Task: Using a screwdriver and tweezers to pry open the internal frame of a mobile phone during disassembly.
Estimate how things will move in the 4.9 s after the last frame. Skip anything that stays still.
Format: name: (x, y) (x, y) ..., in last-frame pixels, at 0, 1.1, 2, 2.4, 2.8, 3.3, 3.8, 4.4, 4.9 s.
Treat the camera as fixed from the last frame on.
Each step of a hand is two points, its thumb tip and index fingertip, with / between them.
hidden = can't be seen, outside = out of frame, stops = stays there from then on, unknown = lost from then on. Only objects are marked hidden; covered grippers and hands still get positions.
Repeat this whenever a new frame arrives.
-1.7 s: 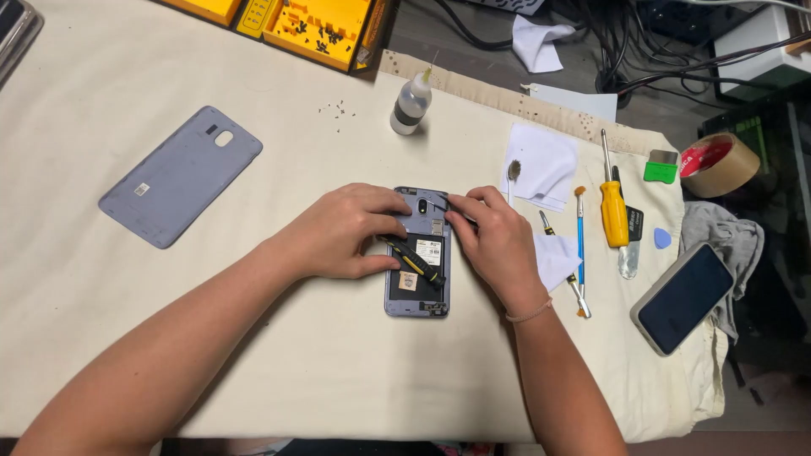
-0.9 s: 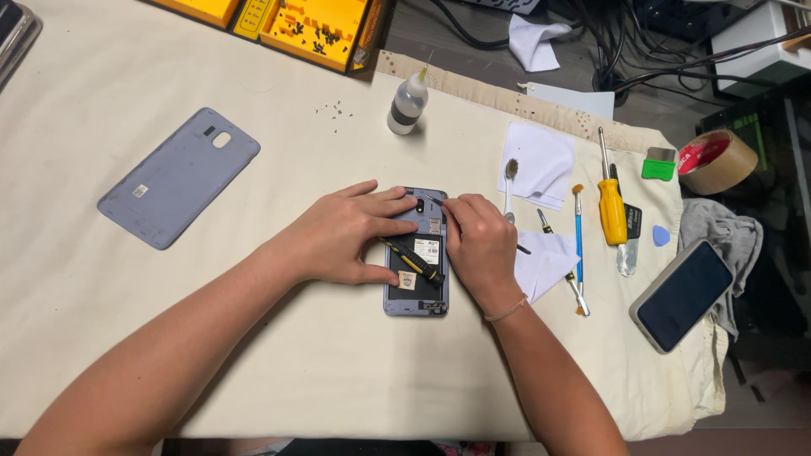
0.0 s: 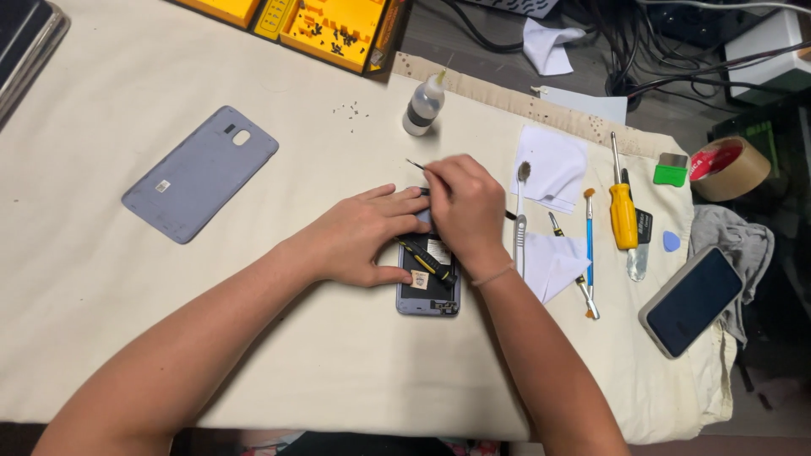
black and yellow precision screwdriver: (423, 260) (415, 148) (464, 162) (435, 154) (428, 152) (422, 167) (424, 162) (430, 152) (431, 156)
black tweezers: (437, 177) (492, 170) (512, 178) stops
left hand: (412, 286)/(426, 232) (391, 186)/(394, 166) (406, 225)/(404, 189) (428, 158)/(450, 122) (440, 160)/(441, 126) (431, 174)/(464, 150) (447, 181)/(429, 158) (430, 163)/(442, 139) (440, 177)/(442, 140)
right hand: (428, 172)/(426, 170) (451, 186)/(467, 133) (432, 168)/(432, 173) (409, 180)/(418, 178) (418, 176)/(417, 171) (412, 179)/(412, 168) (408, 177)/(410, 166) (417, 176)/(422, 158) (410, 177)/(419, 169)

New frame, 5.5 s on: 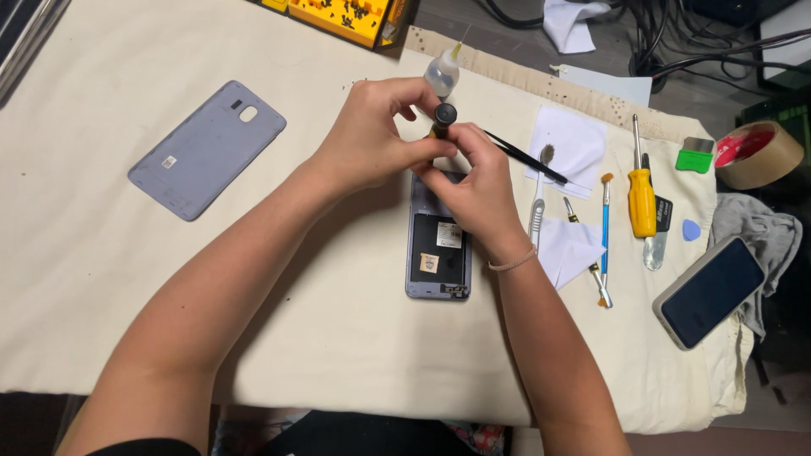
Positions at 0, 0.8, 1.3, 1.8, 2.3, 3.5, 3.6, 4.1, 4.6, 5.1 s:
left hand: (451, 147)/(435, 126) (447, 146)/(449, 124) (460, 161)/(443, 130) (449, 146)/(465, 108) (445, 139)/(456, 115) (445, 136)/(457, 107) (448, 140)/(453, 112) (454, 139)/(458, 114) (447, 136)/(458, 110) (443, 134)/(461, 110)
right hand: (423, 163)/(432, 148) (429, 160)/(432, 138) (433, 163)/(439, 155) (426, 158)/(430, 123) (426, 164)/(426, 128) (427, 160)/(431, 123) (422, 162)/(428, 138) (429, 159)/(428, 128) (438, 163)/(445, 111) (436, 158)/(437, 123)

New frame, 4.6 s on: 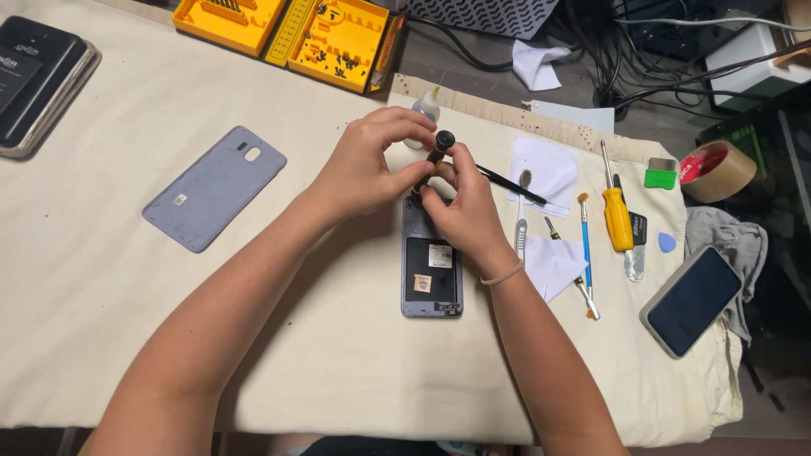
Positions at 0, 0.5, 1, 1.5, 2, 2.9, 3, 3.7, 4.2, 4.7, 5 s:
black and yellow precision screwdriver: (432, 161) (430, 162) (423, 163) (433, 167) (433, 161) (434, 151) (433, 154) (370, 211) (381, 221) stops
black tweezers: (509, 185) (509, 185) (509, 185) (509, 185) (509, 185) (509, 185) (509, 185) (479, 153) (436, 207) stops
left hand: (430, 164)/(438, 141) (427, 162)/(441, 141) (435, 169)/(432, 151) (439, 179)/(445, 143) (434, 166)/(440, 145) (439, 158)/(439, 140) (434, 164)/(437, 140) (369, 246)/(385, 236) (381, 254)/(406, 228) stops
right hand: (425, 190)/(427, 143) (422, 185)/(421, 154) (411, 190)/(415, 169) (417, 184)/(419, 166) (420, 184)/(418, 154) (429, 178)/(423, 156) (427, 177)/(417, 157) (482, 159)/(477, 149) (445, 212)/(433, 204) stops

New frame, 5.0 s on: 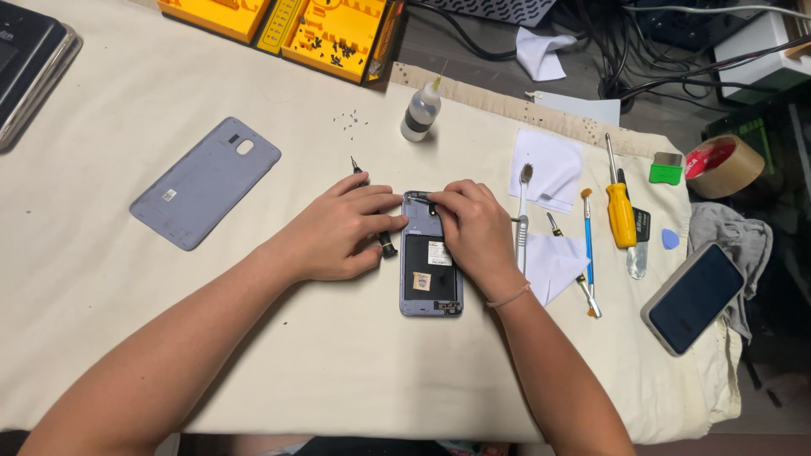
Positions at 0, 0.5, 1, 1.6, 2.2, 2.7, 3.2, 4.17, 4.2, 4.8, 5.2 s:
lavender phone with exposed inner frame: (431, 253) (429, 256) (428, 254) (429, 252) (430, 257) (430, 257) (430, 257) (429, 246) (429, 248) (426, 224) (424, 230)
black tweezers: (437, 203) (437, 205) (436, 203) (438, 195) (370, 137) (494, 180) (502, 192) (508, 205) stops
left hand: (379, 250)/(405, 226) (411, 255)/(401, 229) (410, 250)/(403, 225) (408, 247)/(403, 224) (406, 251)/(400, 227) (374, 249)/(401, 183) (419, 242)/(405, 203) (436, 214)/(430, 200) (435, 211)/(429, 204) (403, 204)/(412, 153) (397, 235)/(401, 152)
right hand: (441, 207)/(430, 199) (441, 207)/(431, 201) (440, 206)/(432, 201) (444, 200)/(436, 194) (378, 149)/(375, 129) (492, 189)/(493, 166) (474, 213)/(474, 218) (457, 209)/(464, 195) (457, 208)/(463, 196) (454, 220)/(465, 177) (449, 256)/(459, 179)

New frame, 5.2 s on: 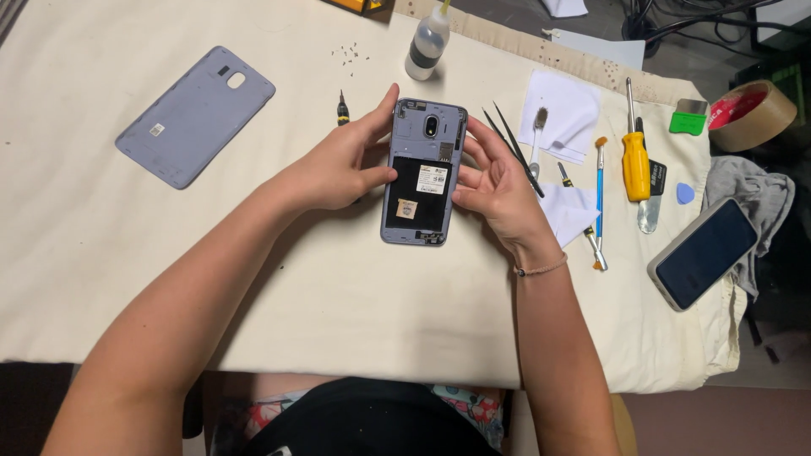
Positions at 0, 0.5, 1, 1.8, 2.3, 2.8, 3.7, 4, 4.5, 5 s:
lavender phone with exposed inner frame: (423, 172) (418, 191) (420, 192) (420, 192) (420, 192) (419, 195) (442, 198) (435, 175) (412, 165) (418, 165)
black and yellow double-ended metal spudger: (583, 218) (583, 218) (583, 218) (583, 218) (583, 218) (583, 218) (583, 218) (569, 166) (685, 156) (527, 200)
left hand: (395, 177)/(400, 85) (396, 192)/(403, 159) (398, 188)/(396, 163) (386, 174)/(386, 152) (394, 181)/(382, 168) (396, 179)/(382, 151) (446, 231)/(426, 160) (457, 210)/(428, 129) (421, 151)/(410, 136) (441, 179)/(414, 132)
right hand: (450, 202)/(463, 118) (454, 204)/(462, 155) (570, 159)/(576, 154) (588, 192)/(598, 190) (604, 177)/(605, 177) (447, 191)/(455, 179) (592, 179)/(593, 171) (565, 176)/(576, 173) (678, 169)/(674, 127) (487, 175)/(475, 168)

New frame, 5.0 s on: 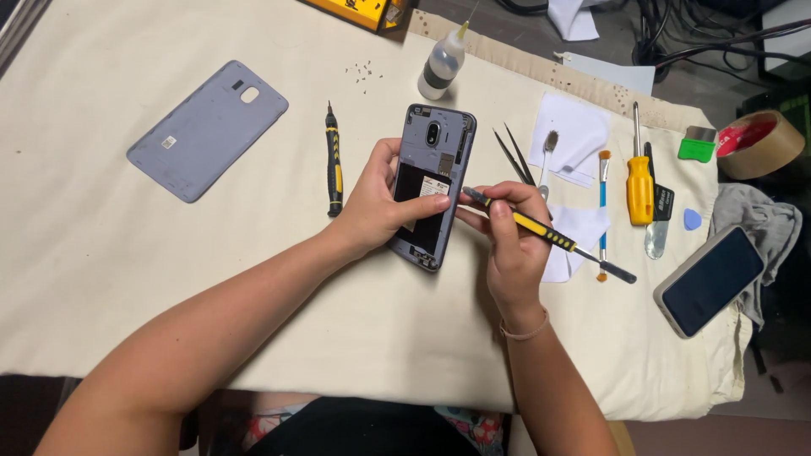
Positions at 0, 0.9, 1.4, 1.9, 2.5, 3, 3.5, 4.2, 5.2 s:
lavender phone with exposed inner frame: (430, 187) (428, 181) (425, 181) (425, 182) (429, 189) (428, 174) (427, 206) (437, 210) (436, 212)
black and yellow double-ended metal spudger: (539, 228) (526, 211) (528, 228) (525, 212) (484, 185) (481, 174) stops
left hand: (453, 203)/(426, 153) (451, 200)/(411, 133) (455, 210)/(401, 133) (458, 212)/(403, 134) (432, 189)/(410, 169) (403, 162)/(412, 122) (429, 188)/(425, 120) (444, 211)/(444, 130) (442, 230)/(441, 131)
right hand: (500, 201)/(486, 192) (492, 196)/(480, 194) (481, 198)/(475, 195) (485, 195)/(475, 191) (473, 195)/(497, 228) (415, 215)/(431, 187) (430, 231)/(430, 221) (437, 244)/(437, 244) (439, 242)/(440, 243)

